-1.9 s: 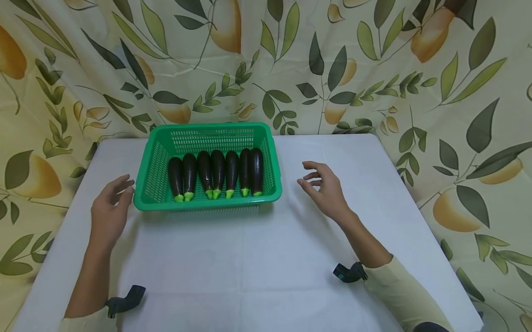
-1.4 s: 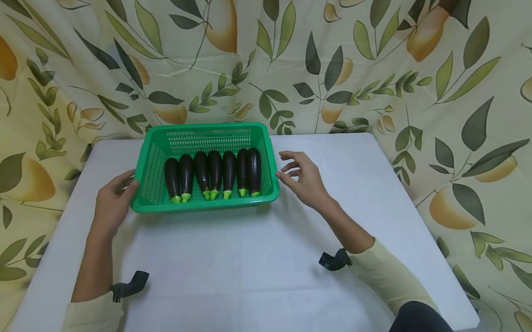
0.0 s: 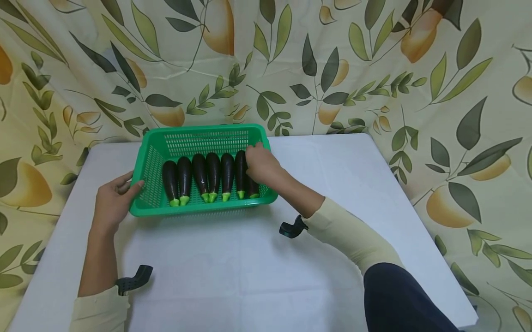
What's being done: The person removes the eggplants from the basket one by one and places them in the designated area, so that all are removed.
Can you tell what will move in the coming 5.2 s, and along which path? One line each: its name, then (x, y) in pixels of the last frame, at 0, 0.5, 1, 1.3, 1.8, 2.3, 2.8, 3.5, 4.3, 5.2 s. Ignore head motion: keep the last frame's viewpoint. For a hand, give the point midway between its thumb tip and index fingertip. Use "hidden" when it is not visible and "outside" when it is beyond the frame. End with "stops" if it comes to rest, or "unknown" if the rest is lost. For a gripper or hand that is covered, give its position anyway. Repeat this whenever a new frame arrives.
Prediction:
purple eggplant: (241, 173) (241, 173) (241, 173) (241, 173) (233, 174) (225, 174) (219, 174) (215, 174) (199, 174) (199, 174)
purple eggplant: (253, 183) (252, 184) (253, 185) (252, 185) (244, 183) (240, 183) (230, 183) (227, 181) hidden (212, 179)
right hand: (257, 161) (254, 163) (253, 162) (253, 160) (251, 171) (245, 171) (238, 170) (233, 167) (215, 165) (206, 160)

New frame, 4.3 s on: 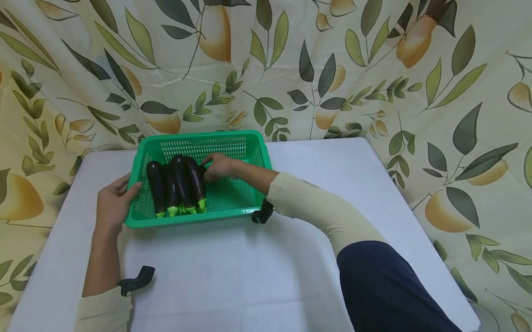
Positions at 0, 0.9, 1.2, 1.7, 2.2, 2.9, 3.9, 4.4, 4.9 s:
purple eggplant: (196, 182) (196, 182) (196, 181) (200, 178) (205, 175) (217, 166) (237, 159) (251, 156) (273, 150)
right hand: (213, 172) (203, 167) (203, 167) (209, 164) (215, 163) (227, 151) (246, 140) (261, 137) (283, 132)

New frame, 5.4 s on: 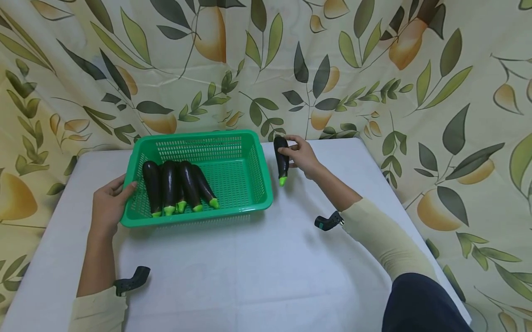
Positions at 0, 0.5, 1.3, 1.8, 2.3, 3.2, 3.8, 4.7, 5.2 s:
purple eggplant: (282, 159) (280, 169) (277, 175) (275, 175) (276, 175) (275, 175) (275, 174) (274, 174) (270, 175)
right hand: (291, 143) (289, 153) (286, 159) (285, 159) (286, 160) (285, 160) (288, 160) (289, 157) (288, 140)

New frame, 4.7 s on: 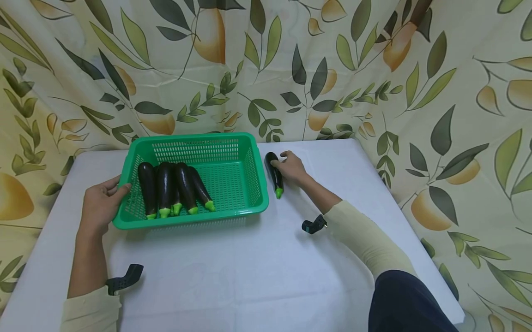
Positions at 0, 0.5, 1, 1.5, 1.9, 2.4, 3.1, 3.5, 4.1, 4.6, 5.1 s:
right hand: (286, 158) (286, 141) (266, 135) (243, 140) (231, 138) (225, 146) (216, 154) (215, 158) (208, 166) (204, 171) (207, 176)

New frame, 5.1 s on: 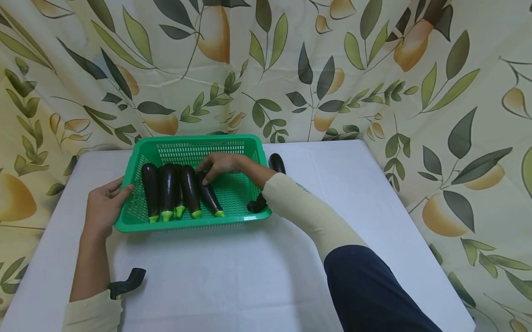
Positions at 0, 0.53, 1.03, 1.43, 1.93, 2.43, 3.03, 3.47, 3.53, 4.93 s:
purple eggplant: (209, 193) (211, 190) (214, 170) (218, 168) (222, 172) (229, 175) (241, 171) (258, 165) (261, 165) (295, 172)
right hand: (210, 178) (212, 175) (217, 154) (225, 150) (226, 153) (231, 156) (244, 150) (264, 144) (267, 143) (307, 153)

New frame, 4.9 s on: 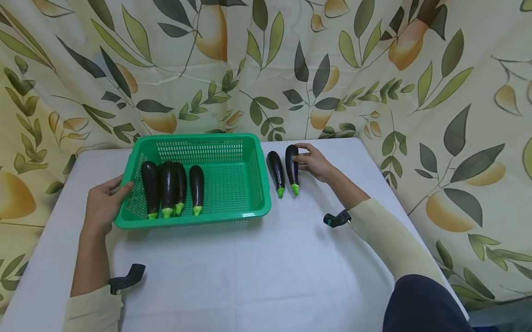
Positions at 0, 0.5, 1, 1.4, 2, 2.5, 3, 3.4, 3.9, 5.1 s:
right hand: (304, 151) (301, 153) (301, 155) (301, 155) (300, 155) (302, 152) (299, 141) (283, 133) (249, 132) (214, 151)

